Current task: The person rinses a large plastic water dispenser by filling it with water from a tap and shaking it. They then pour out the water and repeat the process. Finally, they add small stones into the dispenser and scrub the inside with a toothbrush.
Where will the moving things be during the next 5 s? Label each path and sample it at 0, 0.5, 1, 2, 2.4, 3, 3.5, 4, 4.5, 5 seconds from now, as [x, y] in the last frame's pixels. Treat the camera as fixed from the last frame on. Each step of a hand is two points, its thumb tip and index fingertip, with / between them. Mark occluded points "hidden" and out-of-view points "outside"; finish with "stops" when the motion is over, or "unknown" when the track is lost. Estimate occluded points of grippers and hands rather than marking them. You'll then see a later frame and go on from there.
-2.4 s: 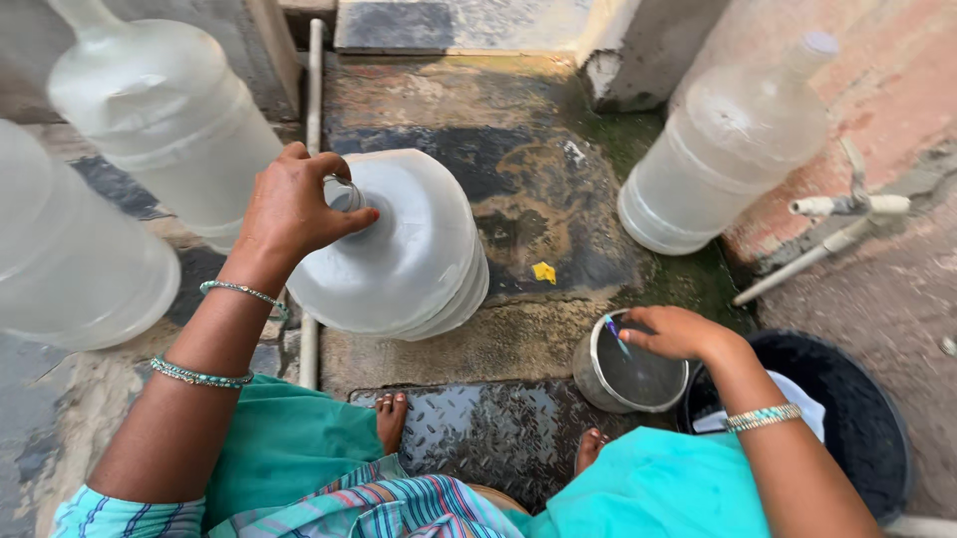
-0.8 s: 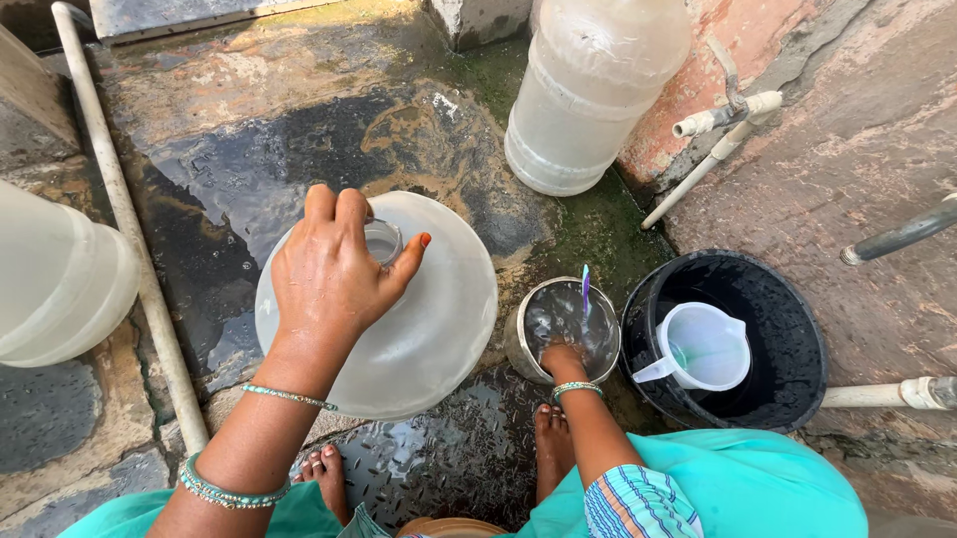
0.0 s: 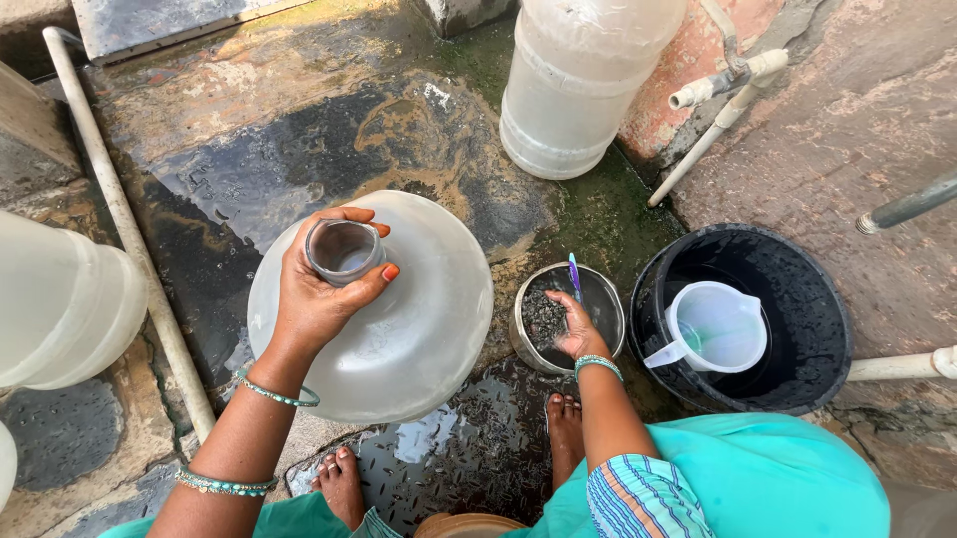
large clear plastic water dispenser with blue tap: [371, 306] [398, 329] [409, 327] [402, 326] [417, 321] [436, 322] [440, 324] [438, 322] [433, 321] [430, 318]
handful of small gray stones: [547, 318] [566, 311] [574, 301] [551, 312] [576, 296] [627, 222] [629, 226] [621, 233] [597, 239] [617, 222]
left hand: [394, 273]/[369, 224] [428, 307]/[382, 216] [447, 286]/[408, 230] [466, 303]/[442, 244] [504, 287]/[477, 224] [569, 290]/[558, 223] [576, 298]/[571, 231] [574, 300]/[568, 233] [570, 299]/[559, 235] [565, 303]/[554, 232]
right hand: [548, 284]/[542, 285] [586, 275]/[566, 272] [598, 269]/[588, 262] [572, 283]/[564, 278] [601, 270]/[595, 262] [674, 188]/[644, 177] [679, 188]/[639, 192] [658, 194]/[635, 198] [657, 178]/[597, 185] [671, 185]/[630, 189]

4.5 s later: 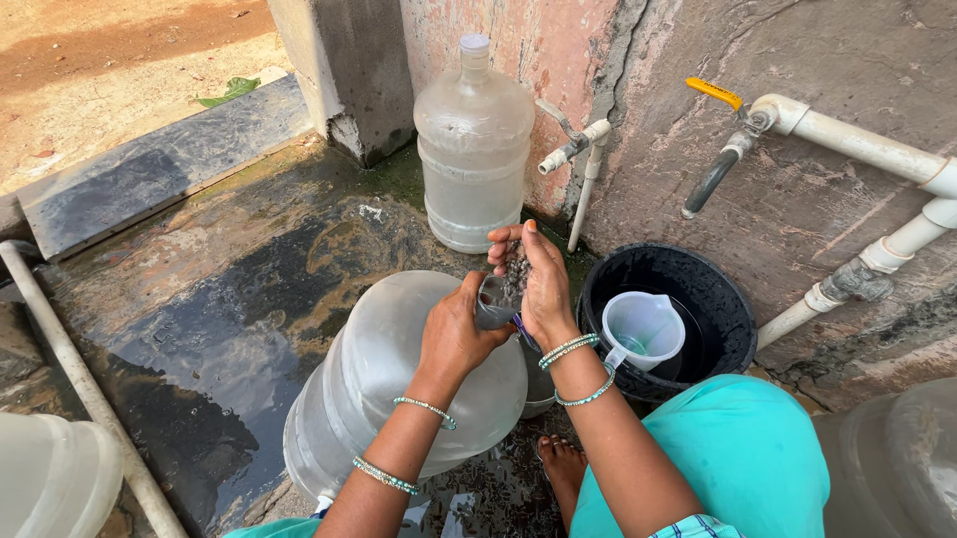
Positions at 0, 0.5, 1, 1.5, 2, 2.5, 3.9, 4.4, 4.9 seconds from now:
large clear plastic water dispenser with blue tap: [404, 384] [400, 380] [351, 380] [351, 379] [346, 383] [354, 384] [391, 370] stops
handful of small gray stones: [514, 276] [532, 265] hidden hidden hidden hidden hidden hidden hidden
handful of small gray stones: hidden hidden hidden hidden hidden [519, 349] [537, 259] [511, 260] [518, 266]
left hand: [512, 332]/[487, 284] [507, 335]/[481, 282] [394, 349]/[373, 321] [396, 345]/[375, 313] [390, 340]/[368, 309] [405, 343]/[384, 309] [470, 318]/[454, 284] [496, 323]/[477, 284] [496, 323]/[480, 285]
right hand: [540, 221]/[501, 238] [561, 226]/[531, 237] [489, 357]/[505, 332] [504, 368]/[508, 341] [496, 369]/[507, 363] [518, 320]/[508, 325] [557, 233]/[546, 231] [539, 218]/[515, 230] [548, 222]/[521, 246]

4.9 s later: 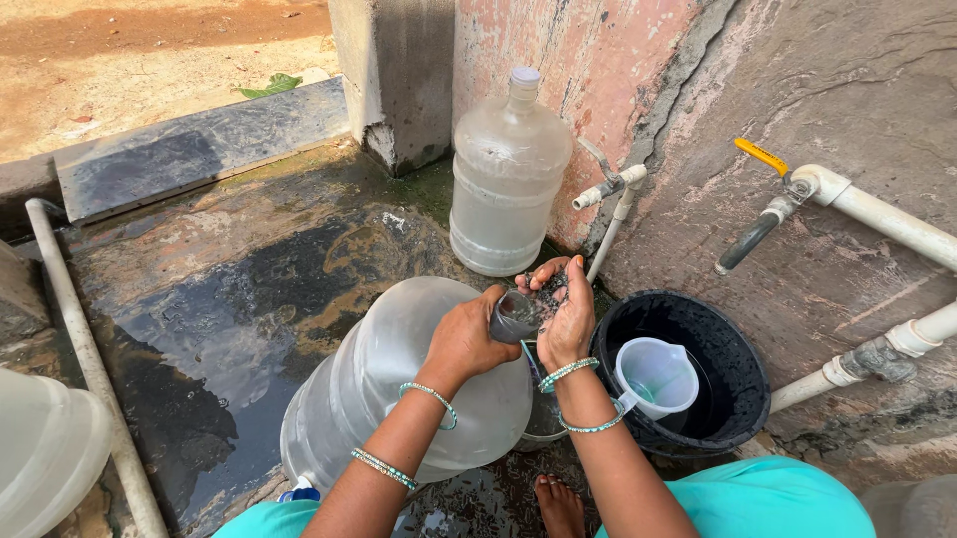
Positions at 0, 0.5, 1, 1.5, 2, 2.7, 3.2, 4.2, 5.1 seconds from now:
large clear plastic water dispenser with blue tap: [407, 386] [411, 386] [411, 386] [410, 387] [408, 387] [360, 377] [338, 387] stops
small steel pot: [544, 407] [544, 407] [544, 407] [544, 407] [544, 407] [544, 407] [527, 389] [513, 366] [501, 356]
purple and teal toothbrush: [530, 351] [530, 351] [530, 351] [530, 351] [530, 351] [530, 351] [590, 391] [562, 326] [539, 298]
left hand: [514, 351]/[502, 309] [521, 355]/[511, 311] [523, 358]/[513, 308] [524, 357]/[512, 312] [521, 356]/[509, 314] [415, 345]/[399, 309] [380, 331]/[361, 294] [373, 336]/[354, 297] [365, 340]/[346, 305]
right hand: [581, 257]/[550, 277] [590, 254]/[559, 273] [605, 252]/[546, 277] [592, 253]/[545, 268] [602, 245]/[574, 266] [523, 402]/[518, 374] [557, 461]/[546, 431] [563, 384]/[542, 377] [532, 353]/[515, 344]

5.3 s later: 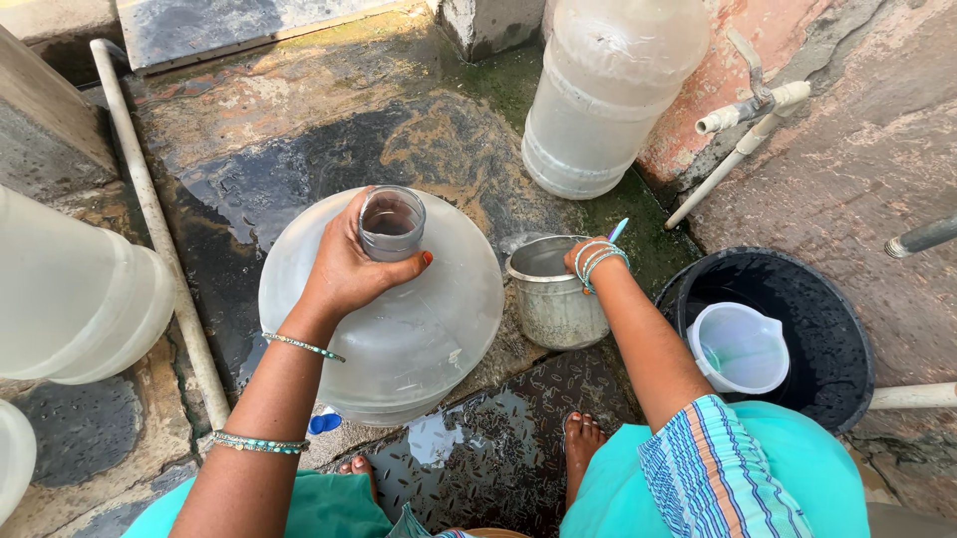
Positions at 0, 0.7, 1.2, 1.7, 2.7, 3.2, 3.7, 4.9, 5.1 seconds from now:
large clear plastic water dispenser with blue tap: [381, 305] [382, 314] [390, 326] [417, 342] [416, 335] [415, 331] [409, 326] [418, 331] [423, 334]
small steel pot: [561, 291] [569, 312] [580, 358] stops
purple and teal toothbrush: [616, 232] [641, 274] [591, 283] [533, 288] [525, 225] [544, 225] [521, 221] [454, 277] [454, 292]
left hand: [424, 260]/[407, 216] [430, 265]/[415, 220] [450, 271]/[436, 226] [520, 343]/[505, 258] [508, 271]/[510, 253] [516, 274]/[521, 254] [494, 273]/[502, 253] [471, 326]/[483, 260] [468, 337]/[483, 249]
right hand: [583, 283]/[570, 270] [609, 337]/[592, 304] [616, 294]/[594, 260] [597, 284]/[556, 271] [608, 214]/[602, 198] unknown

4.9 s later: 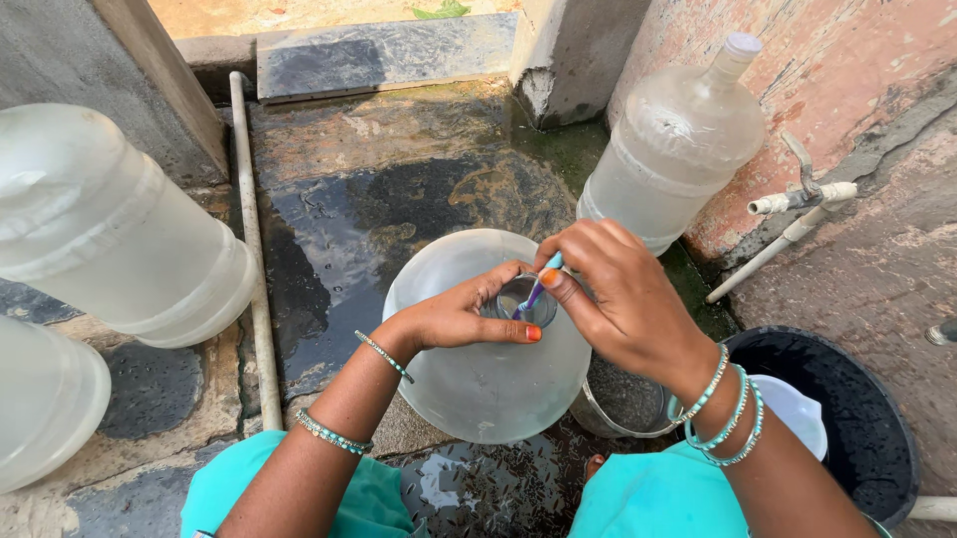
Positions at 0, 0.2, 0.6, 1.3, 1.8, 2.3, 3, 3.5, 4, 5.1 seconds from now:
purple and teal toothbrush: [537, 288] [528, 306] [534, 293] [529, 286] [547, 274] [560, 265] [558, 259] [562, 259] [554, 263] [560, 268]
left hand: [536, 339]/[550, 287] [531, 349]/[551, 278] [538, 350]/[555, 276] [538, 326]/[549, 266] [541, 322]/[555, 271] [543, 314]/[553, 262] [556, 311]/[563, 260] [560, 303]/[564, 257] [538, 290]/[548, 248] [547, 325]/[564, 259]
right hand: [548, 278]/[553, 268] [523, 293]/[533, 288] [538, 279]/[539, 272] [539, 265]/[537, 262] [563, 252]/[559, 250] [584, 244]/[581, 245] [575, 227]/[564, 234] [585, 225]/[573, 234] [576, 241]/[566, 244] [582, 235]/[579, 237]

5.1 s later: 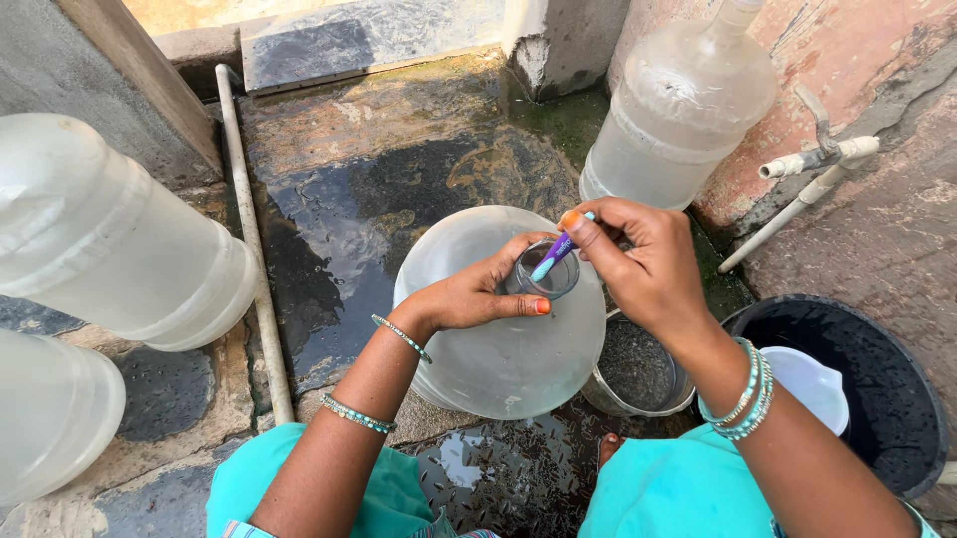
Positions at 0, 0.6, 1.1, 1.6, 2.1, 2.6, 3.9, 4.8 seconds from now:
large clear plastic water dispenser with blue tap: [499, 314] [494, 317] [495, 319] [496, 323] [499, 325] [502, 325] [523, 327] [515, 321]
purple and teal toothbrush: [556, 253] [558, 257] [542, 265] [537, 286] [539, 292] [540, 293] [572, 270] [561, 274]
left hand: [547, 312]/[562, 240] [539, 316]/[554, 242] [523, 331]/[546, 246] [516, 341]/[547, 258] [498, 345]/[546, 278] [488, 340]/[546, 284] [525, 337]/[584, 295] [517, 333]/[575, 273]
right hand: [577, 216]/[575, 218] [563, 214]/[562, 216] [547, 229]/[548, 233] [536, 252]/[540, 255] [549, 263]/[550, 260] [536, 261]/[543, 265] [596, 236]/[577, 249] [562, 233]/[560, 238]

